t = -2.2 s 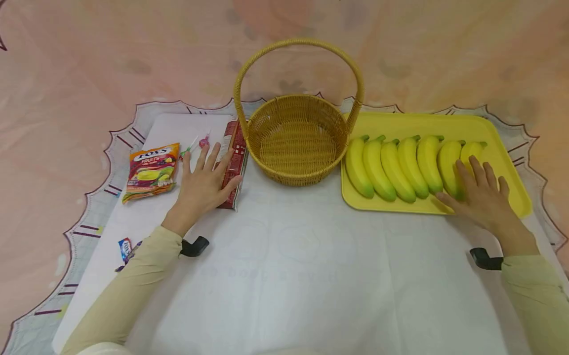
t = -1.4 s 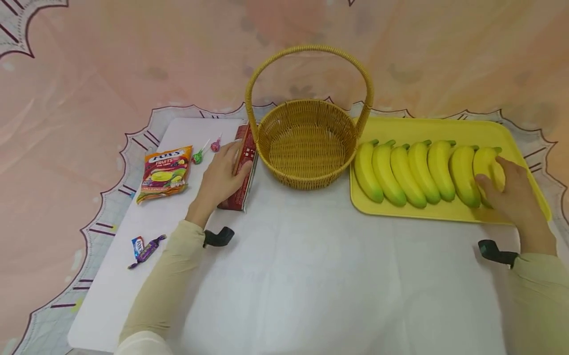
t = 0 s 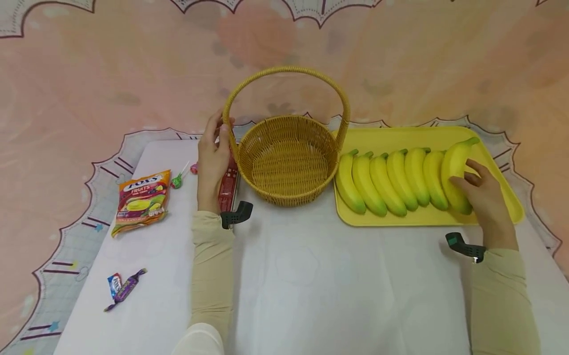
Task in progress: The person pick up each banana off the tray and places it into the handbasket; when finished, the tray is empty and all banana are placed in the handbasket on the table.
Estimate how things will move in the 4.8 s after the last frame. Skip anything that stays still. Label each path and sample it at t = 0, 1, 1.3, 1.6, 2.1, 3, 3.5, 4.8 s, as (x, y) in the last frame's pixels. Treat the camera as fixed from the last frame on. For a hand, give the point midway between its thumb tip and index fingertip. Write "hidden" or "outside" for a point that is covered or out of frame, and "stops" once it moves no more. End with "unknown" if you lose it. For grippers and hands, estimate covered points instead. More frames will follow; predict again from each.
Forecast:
yellow banana: (455, 175) (367, 179) (324, 173) (295, 160) (267, 167) (261, 172) stops
right hand: (451, 166) (367, 172) (323, 166) (291, 147) (262, 158) (277, 161) (315, 153) (432, 173)

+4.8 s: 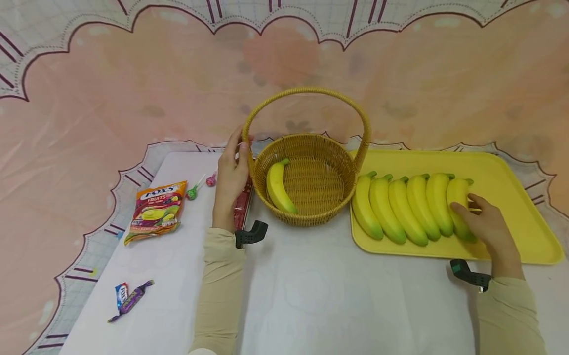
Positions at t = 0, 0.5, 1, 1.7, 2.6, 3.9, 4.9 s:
yellow banana: (458, 205) (449, 205) (412, 200) (349, 200) (300, 179) (294, 187) (294, 187)
right hand: (456, 197) (447, 197) (412, 202) (353, 206) (293, 171) (357, 177) (433, 197)

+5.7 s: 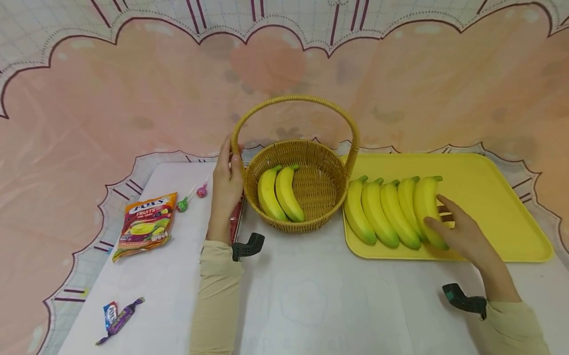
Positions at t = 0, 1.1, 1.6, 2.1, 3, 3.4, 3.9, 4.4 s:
yellow banana: (427, 210) (352, 211) (324, 180) (310, 190) (303, 185) stops
right hand: (425, 206) (348, 212) (317, 179) (299, 187) (305, 178) (337, 177) (390, 188) (407, 201)

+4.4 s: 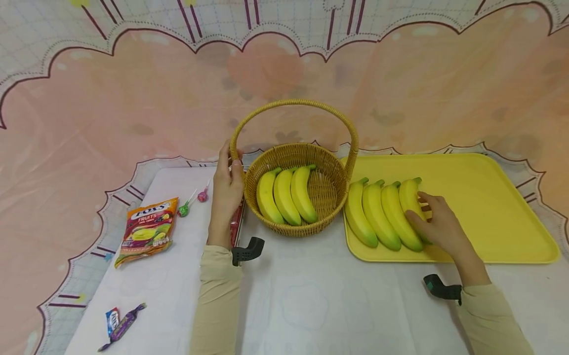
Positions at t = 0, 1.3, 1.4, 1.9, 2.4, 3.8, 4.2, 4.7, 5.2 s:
yellow banana: (412, 205) (363, 220) (357, 222) (316, 207) (284, 189) (260, 194) stops
right hand: (406, 203) (365, 229) (357, 229) (319, 211) (281, 183) (272, 185) (302, 184) (353, 193) (390, 209)

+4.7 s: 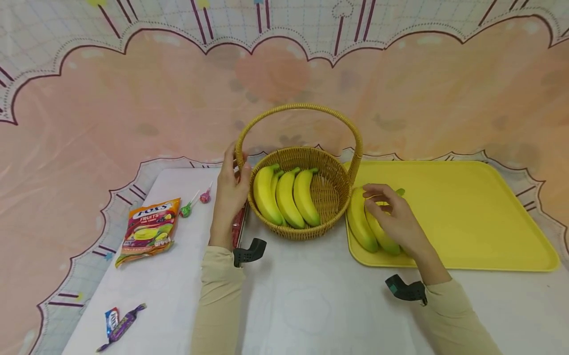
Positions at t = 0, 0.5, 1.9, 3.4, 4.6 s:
yellow banana: (398, 216) (398, 218) (353, 224) (280, 192) (281, 195)
right hand: (357, 196) (393, 213) (352, 228) (275, 191) (357, 199)

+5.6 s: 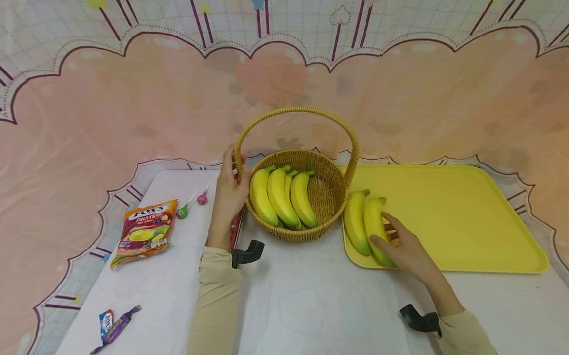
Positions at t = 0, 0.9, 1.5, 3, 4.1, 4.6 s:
yellow banana: (375, 230) (328, 213) (307, 188) (296, 194) stops
yellow banana: (356, 223) (356, 223) (356, 223) (354, 220) (359, 237) (336, 204)
right hand: (371, 223) (326, 211) (301, 185) (347, 204) (356, 224) (333, 197)

